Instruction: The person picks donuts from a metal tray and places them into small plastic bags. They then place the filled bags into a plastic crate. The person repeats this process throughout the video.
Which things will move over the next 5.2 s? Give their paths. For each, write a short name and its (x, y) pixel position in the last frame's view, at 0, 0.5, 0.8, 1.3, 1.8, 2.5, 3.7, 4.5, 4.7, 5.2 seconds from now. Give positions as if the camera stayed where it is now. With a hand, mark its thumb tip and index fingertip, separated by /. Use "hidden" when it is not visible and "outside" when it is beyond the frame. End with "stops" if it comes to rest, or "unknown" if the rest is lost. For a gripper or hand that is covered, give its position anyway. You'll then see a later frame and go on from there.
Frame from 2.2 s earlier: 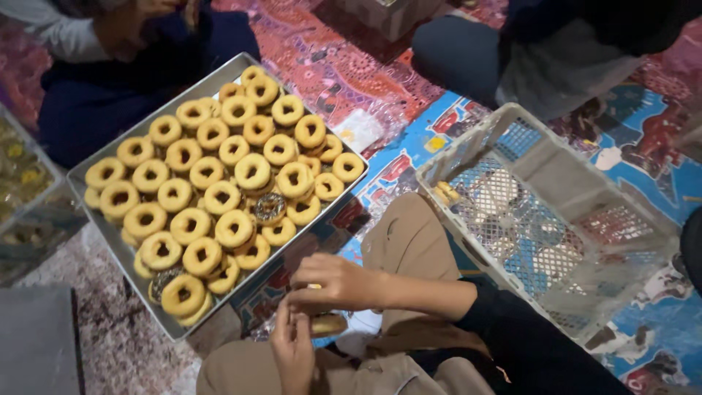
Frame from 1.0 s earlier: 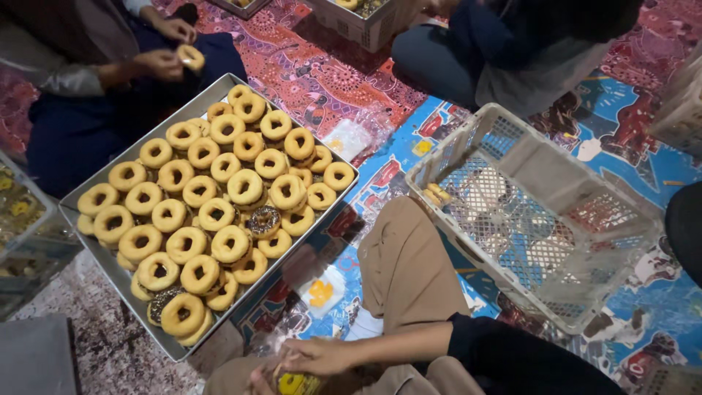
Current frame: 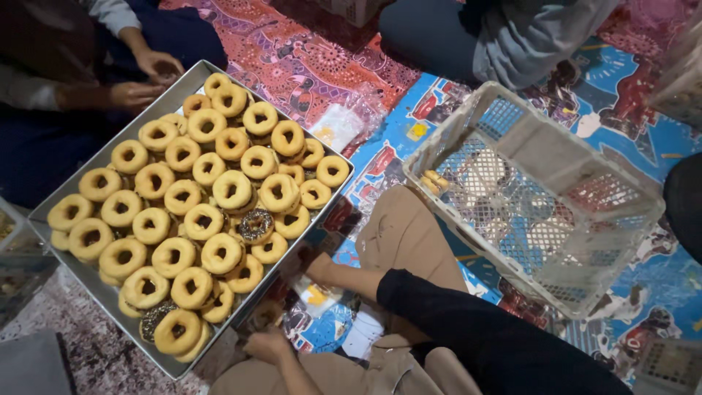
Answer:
chocolate sprinkle donut: (279, 192) (279, 192) (279, 192) (264, 187) (290, 349) (275, 365) (324, 353) (263, 394) (264, 375) outside
clear bag with yellow logo: (315, 292) (309, 290) (298, 335) (262, 365) (272, 354) outside (314, 351) (259, 391) (262, 377) outside
left hand: (270, 317)/(261, 334) (316, 295)/(315, 289) (279, 348)/(278, 331) (236, 377)/(242, 362) (254, 366)/(258, 340) (286, 386)/(239, 331) (306, 341)/(306, 331) outside/(237, 377) outside outside/(252, 392)
right hand: (297, 269)/(294, 259) (325, 308)/(318, 303) (331, 367)/(310, 337) (258, 206)/(274, 176) (306, 361)/(298, 328) (303, 365)/(290, 340) (298, 350)/(287, 334) (327, 327)/(300, 288) (287, 384)/(267, 342) (289, 346)/(296, 346)

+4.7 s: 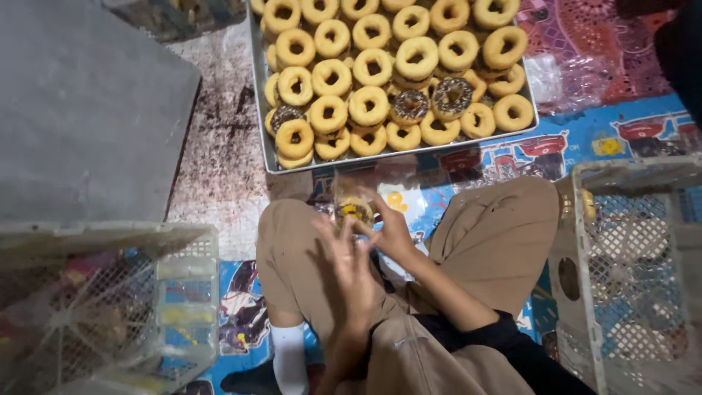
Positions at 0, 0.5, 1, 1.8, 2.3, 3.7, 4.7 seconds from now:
chocolate sprinkle donut: (354, 214) (343, 259) (329, 243) (348, 173) stops
chocolate sprinkle donut: (452, 95) (452, 95) (452, 95) (452, 95) (452, 95) (413, 246) (397, 256)
clear bag with yellow logo: (352, 214) (341, 250) (329, 245) (348, 173) stops
clear bag with yellow logo: hidden hidden hidden (433, 167) (349, 193) (413, 239) (399, 250)
left hand: (352, 237)/(323, 217) (319, 221)/(330, 219) (315, 242)/(311, 249) (438, 214)/(415, 190) (323, 190)/(323, 183) (408, 220)/(417, 214) (394, 235)/(401, 236)
right hand: (356, 235)/(363, 195) (369, 213)/(370, 218) (378, 237)/(388, 237) (420, 209)/(418, 183) (458, 112)/(494, 83) (413, 211)/(411, 192) (405, 230)/(396, 219)

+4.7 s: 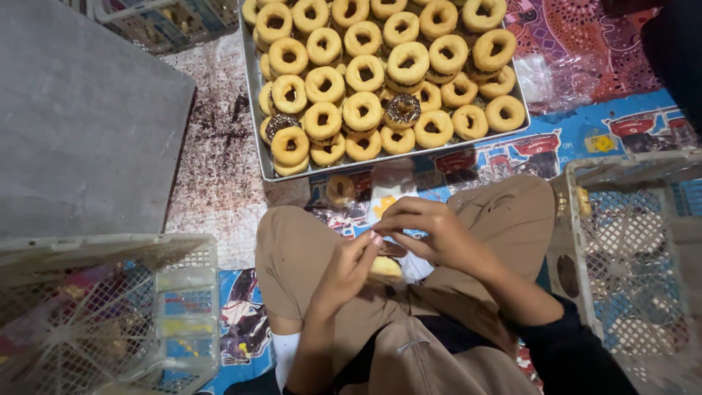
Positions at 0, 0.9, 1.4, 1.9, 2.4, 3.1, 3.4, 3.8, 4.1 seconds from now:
chocolate-topped donut: hidden hidden hidden hidden hidden (500, 245) (658, 186) (624, 185) (603, 184)
chocolate sprinkle donut: (340, 190) (340, 190) (340, 190) (340, 190) (415, 217) (516, 253) (648, 188) (612, 188) (592, 188)
chocolate sprinkle donut: (384, 264) (353, 225) (333, 261) (309, 267) (355, 187) (493, 276) (621, 196) (584, 187) (581, 192)
clear bag with yellow logo: (384, 259) (352, 228) (331, 256) (308, 268) (355, 187) (498, 274) (623, 195) hidden hidden
left hand: (379, 244)/(387, 244) (351, 248)/(324, 227) (309, 239)/(315, 237) (293, 276)/(294, 281) (346, 184)/(336, 188) (503, 278)/(485, 213) (483, 234)/(472, 190) (345, 221)/(345, 210) (377, 221)/(362, 204)
right hand: (388, 238)/(378, 228) (352, 253)/(355, 208) (338, 225)/(333, 228) (327, 266)/(329, 271) (355, 190)/(370, 190) (480, 278)/(504, 234) (603, 200)/(648, 187) (594, 186)/(609, 182) (468, 184)/(472, 176)

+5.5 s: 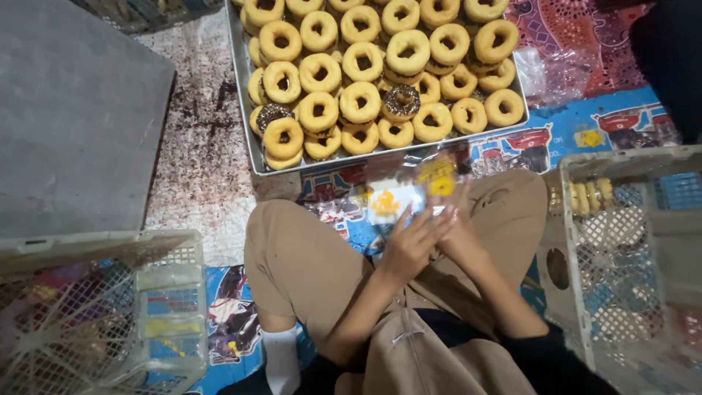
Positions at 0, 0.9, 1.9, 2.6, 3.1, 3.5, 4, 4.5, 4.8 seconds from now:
chocolate sprinkle donut: (401, 101) (372, 212) (399, 263) (345, 238) (336, 254) (306, 249) (336, 198) (329, 194) (329, 194)
clear bag with yellow logo: (437, 181) (336, 203) (395, 256) (341, 233) (335, 246) (306, 252) (336, 198) (329, 194) (329, 194)
clear bag with yellow logo: hidden hidden hidden hidden hidden hidden (378, 210) (324, 220) (295, 206)
left hand: (433, 231)/(428, 203) (307, 200)/(331, 172) (392, 228)/(398, 220) (328, 221)/(320, 199) (312, 229)/(317, 231) (296, 253)/(282, 251) (357, 189)/(350, 194) (283, 216)/(291, 210) (268, 205)/(280, 193)
right hand: (415, 211)/(417, 181) (381, 224)/(388, 189) (387, 220)/(391, 198) (406, 229)/(397, 189) (340, 219)/(335, 216) (347, 219)/(347, 224) (371, 198)/(370, 191) (351, 223)/(342, 202) (367, 119)/(371, 90)

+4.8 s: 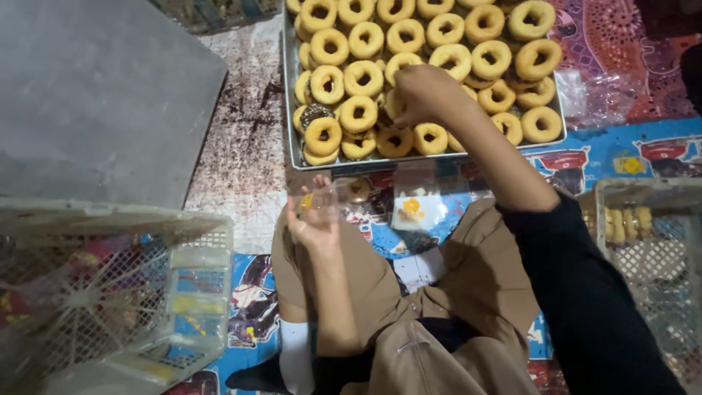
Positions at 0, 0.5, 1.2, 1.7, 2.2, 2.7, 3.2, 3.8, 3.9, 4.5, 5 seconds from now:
chocolate sprinkle donut: (397, 105) (359, 202) (412, 254) (350, 236) (353, 249) (330, 253) (355, 184) (359, 190) stops
chocolate sprinkle donut: hidden (388, 116) (388, 116) (388, 116) (388, 116) (388, 116) (388, 116) (388, 116) (388, 116) (396, 222) (352, 201)
clear bag with yellow logo: (318, 203) (352, 201) (407, 248) (349, 232) (353, 243) (330, 254) (355, 184) (359, 190) stops
clear bag with yellow logo: hidden hidden hidden hidden hidden hidden (398, 207) (390, 215) (359, 212) (345, 206) (347, 201)
clear bag with yellow logo: hidden hidden hidden hidden hidden hidden hidden (421, 175) (392, 187) (431, 127) (431, 127)
left hand: (292, 200)/(304, 189) (330, 199)/(334, 173) (392, 227)/(393, 231) (343, 229)/(344, 222) (322, 220)/(325, 221) (314, 247)/(311, 252) (350, 192)/(343, 190) (365, 206)/(367, 194) (340, 203)/(348, 199) (326, 206)/(345, 186) (350, 202)/(358, 171)
right hand: (398, 123)/(404, 96) (378, 222)/(384, 193) (401, 234)/(394, 218) (432, 233)/(421, 185) (355, 216)/(351, 219) (386, 244)/(395, 248) (402, 191)/(405, 188) (397, 246)/(392, 214) (380, 221)/(380, 199) (398, 236)/(407, 203) (381, 220)/(389, 204)

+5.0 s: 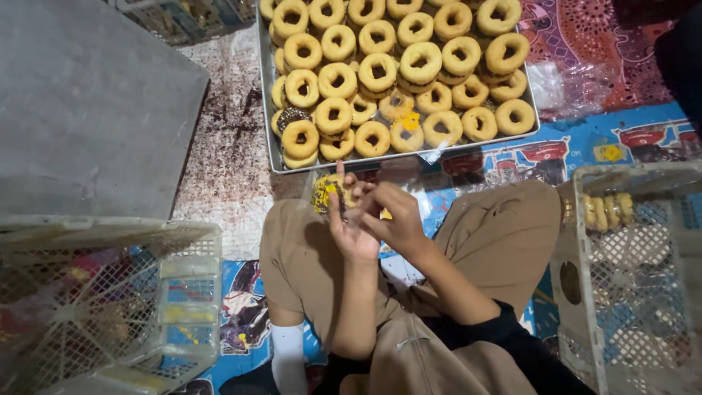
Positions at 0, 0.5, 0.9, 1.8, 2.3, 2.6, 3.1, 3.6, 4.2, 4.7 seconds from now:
chocolate sprinkle donut: hidden hidden hidden hidden hidden hidden hidden (333, 251) (685, 193) (690, 196)
chocolate sprinkle donut: (349, 189) (349, 189) (349, 189) (349, 189) (349, 189) (349, 189) (346, 221) (341, 263) (668, 197) (672, 200)
chocolate sprinkle donut: (332, 195) (395, 243) (396, 243) (347, 241) (318, 233) (322, 219) (350, 193) (347, 277) (642, 198) (652, 200)
clear bag with yellow logo: (328, 195) (389, 237) (391, 237) (347, 236) (319, 236) (322, 224) (350, 193) (346, 277) (642, 198) (652, 200)
left hand: (331, 196)/(340, 166) (370, 224)/(371, 210) (380, 231)/(385, 228) (325, 233)/(319, 224) (302, 243)/(300, 246) (309, 230)/(305, 233) (342, 184)/(341, 190) (346, 277)/(316, 241) (404, 238)/(399, 217) (386, 240)/(386, 229)
right hand: (360, 213)/(367, 197) (374, 223)/(375, 206) (392, 231)/(380, 218) (341, 241)/(342, 221) (342, 240)/(340, 243) (409, 238)/(402, 217) (353, 191)/(355, 183) (344, 282)/(330, 237) (663, 196)/outside outside

